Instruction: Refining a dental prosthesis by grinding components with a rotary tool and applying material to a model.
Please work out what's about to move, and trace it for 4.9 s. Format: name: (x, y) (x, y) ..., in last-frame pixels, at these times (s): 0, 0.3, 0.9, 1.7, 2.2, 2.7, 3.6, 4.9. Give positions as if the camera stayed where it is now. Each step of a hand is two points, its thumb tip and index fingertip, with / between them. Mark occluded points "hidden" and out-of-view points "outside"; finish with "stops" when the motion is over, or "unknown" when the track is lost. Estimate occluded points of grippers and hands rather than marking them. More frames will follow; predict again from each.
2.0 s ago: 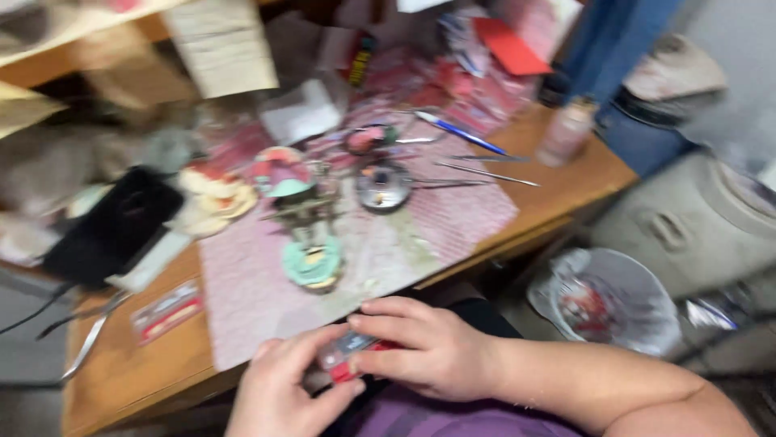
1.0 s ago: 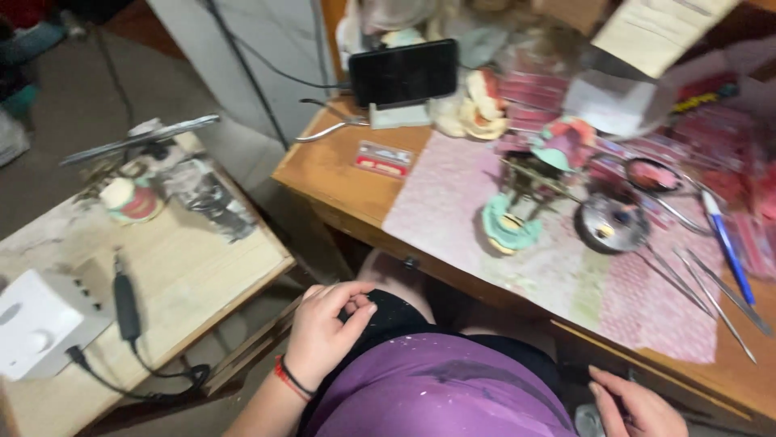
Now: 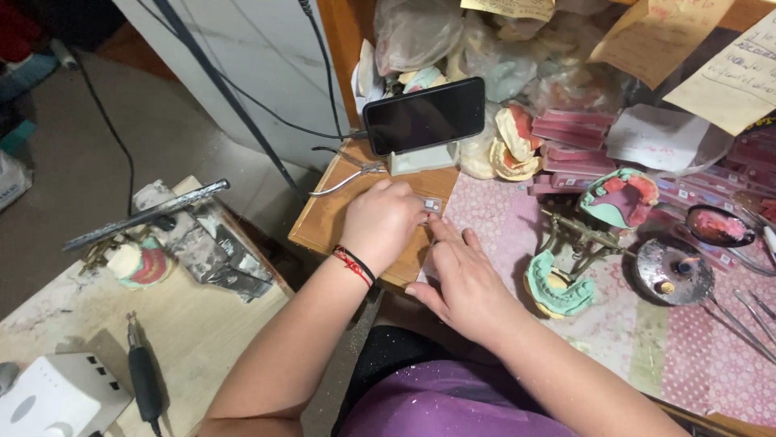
small artificial tooth: hidden hidden hidden (406, 341) (275, 430) (174, 431) hidden hidden
black rotary handpiece with pink bur: (143, 374) (143, 374) (143, 374) (143, 374) (143, 374) (143, 374) (287, 347) (331, 334)
left hand: (418, 211)/(414, 217) (415, 207)/(412, 214) (423, 229)/(418, 219) (407, 338)/(394, 337) outside/(263, 434) (171, 432)/(170, 428) (218, 425)/(211, 415) (272, 378)/(268, 371)
right hand: (405, 292)/(433, 266) (407, 289)/(433, 266) (410, 292)/(434, 266) (405, 332)/(411, 338) (278, 421)/(279, 425) outside/(177, 428) (222, 365)/(222, 386) (276, 370)/(286, 377)

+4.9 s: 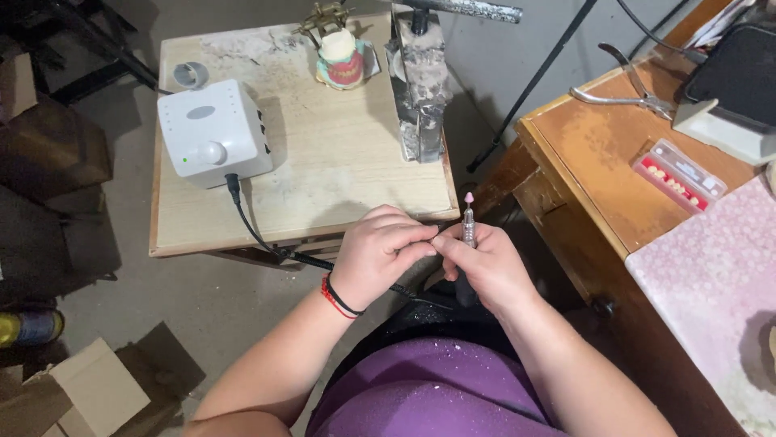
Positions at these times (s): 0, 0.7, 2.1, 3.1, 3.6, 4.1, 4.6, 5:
black rotary handpiece with pink bur: (468, 246) (457, 256) stops
right hand: (434, 239)/(437, 252) (429, 256)/(453, 262) (433, 253)/(455, 259) (435, 253)/(453, 269) (436, 251)/(452, 267) (436, 254)/(454, 264) (437, 254)/(457, 262) (437, 259)/(459, 258)

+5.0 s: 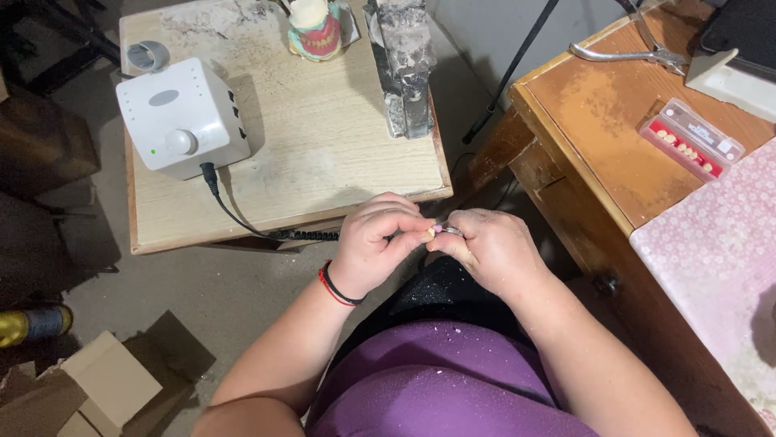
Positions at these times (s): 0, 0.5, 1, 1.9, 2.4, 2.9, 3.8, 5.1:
right hand: (430, 240)/(454, 237) (429, 241)/(455, 241) (427, 238)/(452, 242) (428, 232)/(444, 246) (430, 231)/(446, 240) (432, 229)/(436, 244) (430, 236)/(453, 243) (434, 236)/(456, 240)

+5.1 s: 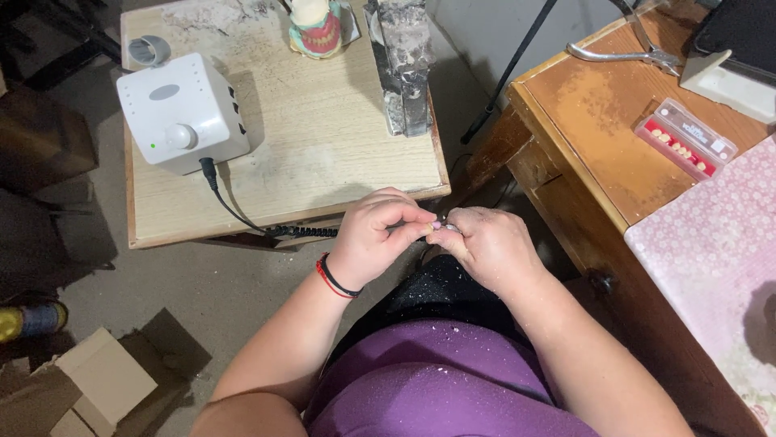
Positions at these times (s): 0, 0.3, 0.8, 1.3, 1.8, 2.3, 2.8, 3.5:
right hand: (432, 232)/(455, 237) (431, 232)/(454, 236) (432, 230)/(453, 241) (434, 227)/(450, 242) (435, 227)/(439, 240) (435, 226)/(443, 242) (434, 229)/(450, 237) (433, 233)/(454, 227)

